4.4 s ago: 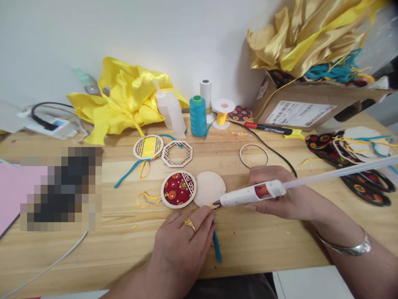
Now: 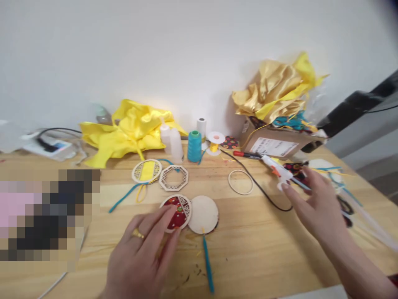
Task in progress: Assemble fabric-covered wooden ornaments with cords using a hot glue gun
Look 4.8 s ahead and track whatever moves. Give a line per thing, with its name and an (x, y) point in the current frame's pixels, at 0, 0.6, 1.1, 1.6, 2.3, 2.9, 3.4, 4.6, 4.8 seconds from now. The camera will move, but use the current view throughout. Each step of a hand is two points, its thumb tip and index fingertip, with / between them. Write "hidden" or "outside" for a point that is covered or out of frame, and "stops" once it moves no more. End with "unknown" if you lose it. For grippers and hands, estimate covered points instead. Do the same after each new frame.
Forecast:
round wooden ornament with red fabric: (176, 213) (174, 215) (174, 215) (206, 237) (206, 200) (200, 207) (201, 213) stops
left hand: (172, 231)/(177, 210) (173, 232)/(164, 191) (175, 225)/(166, 188) (190, 234)/(208, 215) (184, 206)/(183, 193) (186, 207)/(189, 200) (186, 211)/(189, 203) stops
right hand: (280, 185)/(284, 172) (219, 190)/(212, 184) (220, 192)/(214, 186) (212, 211)/(207, 215) (219, 188)/(217, 193) (211, 197)/(210, 195) (213, 201)/(210, 203) (215, 206)/(211, 209) (215, 206)/(211, 209)

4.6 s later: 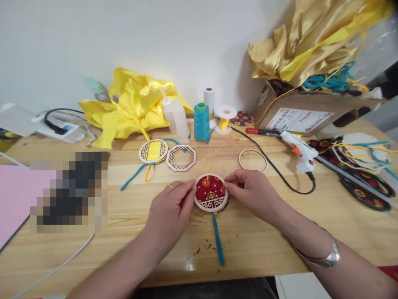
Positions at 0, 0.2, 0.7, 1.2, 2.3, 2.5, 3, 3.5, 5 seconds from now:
left hand: (195, 190)/(199, 183) (194, 189)/(198, 182) (195, 188)/(198, 180) (196, 189)/(199, 180) (206, 209)/(200, 172) (208, 210)/(202, 172) (208, 209)/(204, 173) (208, 208)/(204, 174) (211, 209)/(204, 175)
right hand: (225, 185)/(222, 187) (225, 184)/(222, 187) (226, 185)/(222, 188) (226, 185)/(223, 188) (223, 203)/(215, 181) (220, 205)/(213, 186) (220, 205)/(220, 192) (220, 203)/(220, 191) (221, 202)/(216, 191)

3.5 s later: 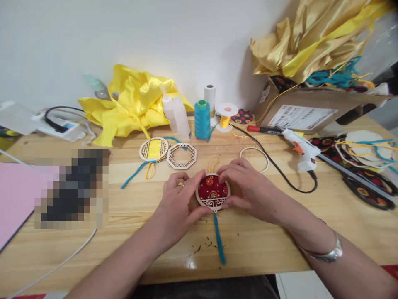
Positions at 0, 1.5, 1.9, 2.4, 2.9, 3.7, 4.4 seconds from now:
teal tassel cord: (219, 238) (219, 238) (219, 238) (219, 238) (219, 238) (214, 245) (213, 247)
left hand: (208, 206)/(205, 172) (212, 207)/(205, 173) (212, 205)/(206, 170) (217, 203)/(214, 165) (216, 202)/(215, 167) (217, 204)/(216, 170) (219, 206)/(215, 171)
right hand: (221, 201)/(221, 189) (222, 201)/(217, 189) (221, 200)/(217, 191) (222, 201)/(212, 181) (231, 219)/(224, 220) (224, 235)/(220, 231) (225, 237)/(219, 234)

